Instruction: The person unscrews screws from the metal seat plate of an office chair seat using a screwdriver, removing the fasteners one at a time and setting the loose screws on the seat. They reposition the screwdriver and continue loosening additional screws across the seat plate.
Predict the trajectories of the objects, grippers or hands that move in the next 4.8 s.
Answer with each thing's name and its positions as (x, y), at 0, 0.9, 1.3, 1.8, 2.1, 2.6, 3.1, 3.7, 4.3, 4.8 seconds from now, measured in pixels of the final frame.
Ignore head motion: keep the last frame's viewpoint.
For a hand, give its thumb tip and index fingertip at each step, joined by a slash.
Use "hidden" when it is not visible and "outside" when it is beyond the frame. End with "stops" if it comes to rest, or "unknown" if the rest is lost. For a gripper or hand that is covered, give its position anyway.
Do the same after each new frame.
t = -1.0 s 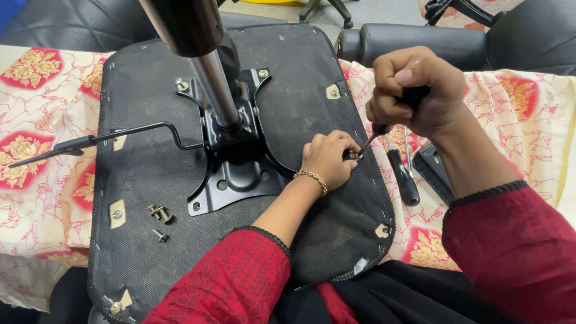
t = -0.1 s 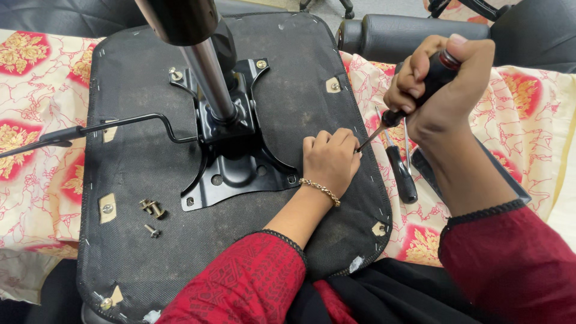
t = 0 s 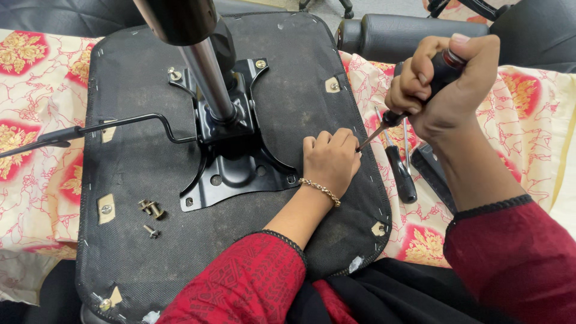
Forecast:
red and black screwdriver with metal cap: (414, 97) hidden (402, 100) (400, 125) hidden (498, 176) (388, 157) (381, 165) stops
long black-handled flathead screwdriver: (405, 128) (405, 128) (405, 128) (405, 128) (405, 128) (405, 128) (405, 128) (403, 117) (410, 116) (431, 100)
left hand: (359, 156)/(355, 148) (395, 136)/(412, 117) (390, 133)/(402, 118) (397, 136)/(398, 103) (390, 130)/(394, 107) (355, 188)/(354, 140) (345, 193)/(350, 159) (344, 192)/(348, 163) (344, 190)/(347, 165) (348, 187)/(347, 154)
right hand: (462, 36)/(434, 83) (462, 66)/(444, 100) (451, 38)/(440, 108) (467, 46)/(425, 78) (387, 97)/(414, 87) (434, 105)/(458, 89) (378, 160)/(385, 131) (404, 138)/(407, 143) (405, 126)/(404, 135) (402, 138)/(401, 131)

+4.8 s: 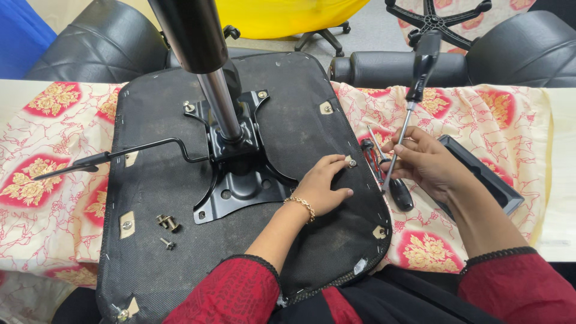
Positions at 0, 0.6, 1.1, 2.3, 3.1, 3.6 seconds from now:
long black-handled flathead screwdriver: (410, 106) (451, 110) (434, 106) (396, 94) (401, 100) (406, 96)
left hand: (351, 193)/(348, 164) (354, 203)/(349, 161) (355, 204)/(349, 162) (401, 108)/(409, 81) (416, 122)/(392, 92) (415, 115)/(410, 87)
right hand: (395, 146)/(394, 141) (394, 135)/(405, 129) (387, 135)/(396, 127) (376, 143)/(375, 135) (376, 151)/(376, 142) (372, 148)/(368, 136)

